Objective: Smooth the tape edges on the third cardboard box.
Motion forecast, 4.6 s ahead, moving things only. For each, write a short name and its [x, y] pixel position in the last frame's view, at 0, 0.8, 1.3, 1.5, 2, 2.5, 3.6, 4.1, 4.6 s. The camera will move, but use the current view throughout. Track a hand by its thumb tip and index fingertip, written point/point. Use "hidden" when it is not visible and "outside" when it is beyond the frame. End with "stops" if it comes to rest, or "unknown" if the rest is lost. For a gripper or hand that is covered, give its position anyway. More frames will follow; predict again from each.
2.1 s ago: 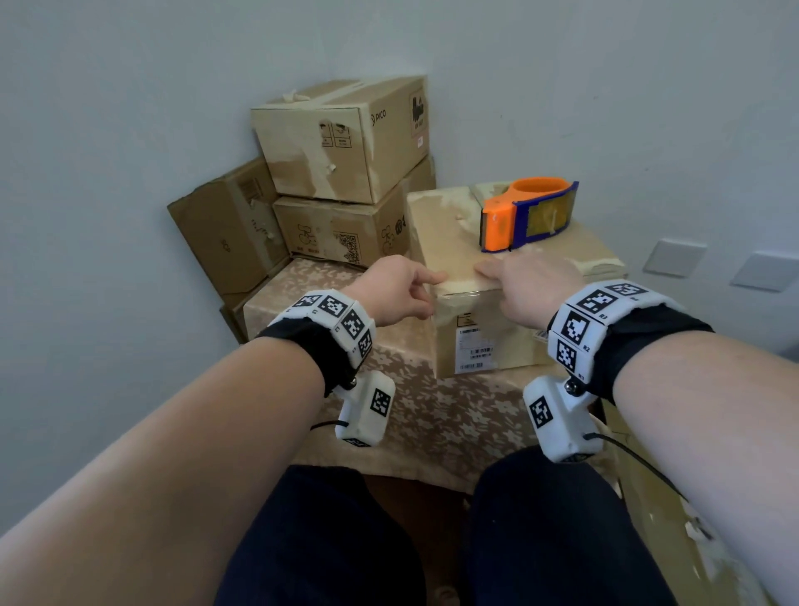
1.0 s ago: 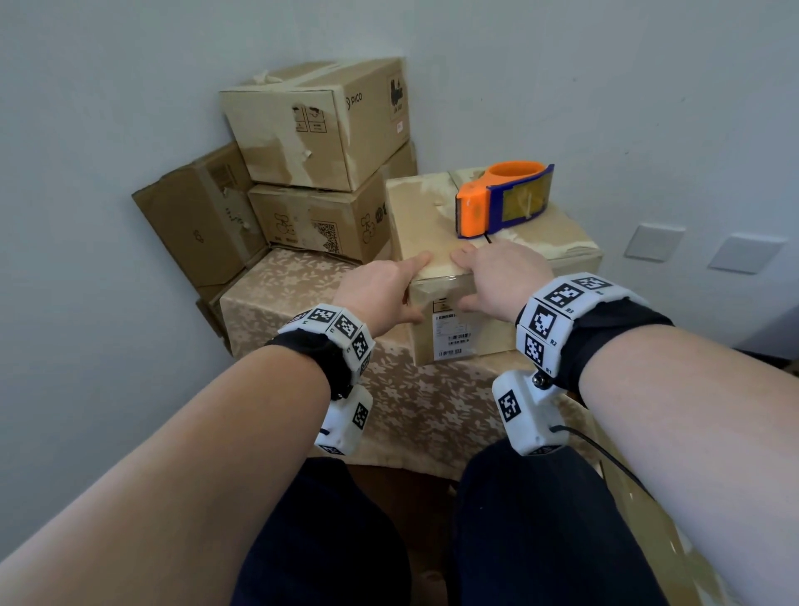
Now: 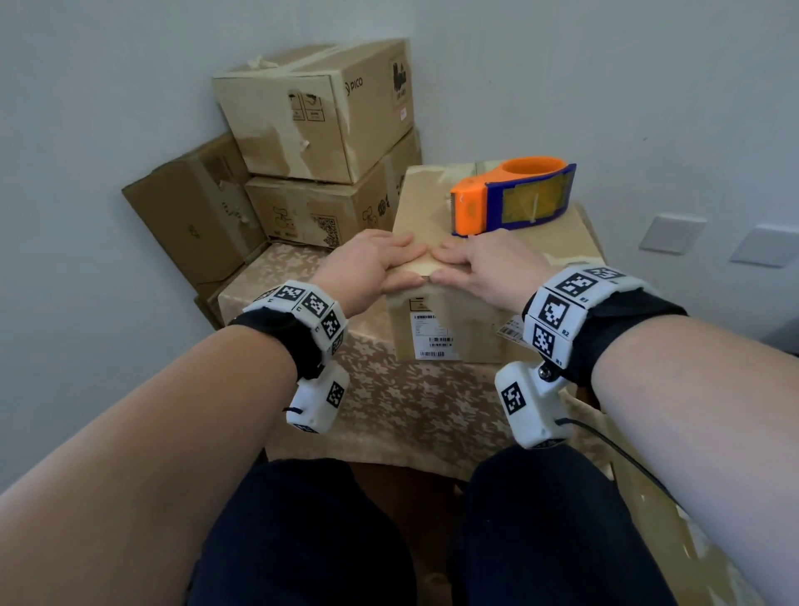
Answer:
taped cardboard box with white shipping labels: [489, 266] [481, 268] [480, 266] [477, 266] [480, 267] [475, 268] [472, 264] stops
left hand: [420, 276]/[423, 241] [436, 281]/[416, 243] [472, 266]/[456, 234] [470, 266]/[453, 232] [480, 265]/[448, 248] [475, 286]/[453, 245] [439, 278]/[442, 239] [399, 271]/[368, 255] [368, 271]/[363, 252]
right hand: [429, 273]/[428, 246] [513, 257]/[510, 246] [530, 282]/[520, 246] [531, 292]/[522, 241] [494, 261]/[514, 263] [486, 288]/[504, 262] [495, 276]/[510, 261] [519, 281]/[571, 262] [535, 290]/[578, 270]

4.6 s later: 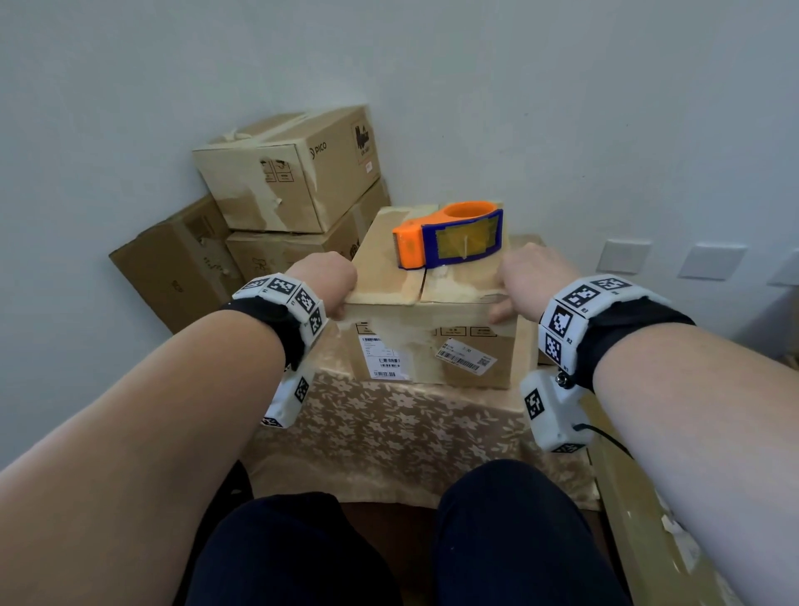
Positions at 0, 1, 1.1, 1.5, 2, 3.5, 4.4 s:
orange and blue tape dispenser: [449, 236] [449, 236] [445, 238] [447, 243] [402, 165] [311, 330] hidden
left hand: [335, 313]/[331, 296] [345, 280]/[335, 284] [348, 279]/[335, 284] [342, 289]/[334, 292] [396, 205]/[389, 215] [300, 337]/[291, 347] [352, 283]/[334, 317]
right hand: [483, 320]/[516, 300] [495, 219]/[484, 213] [485, 226]/[466, 202] [467, 253]/[469, 236] [414, 176]/[422, 192] [350, 325]/[341, 265] [361, 323]/[362, 265]

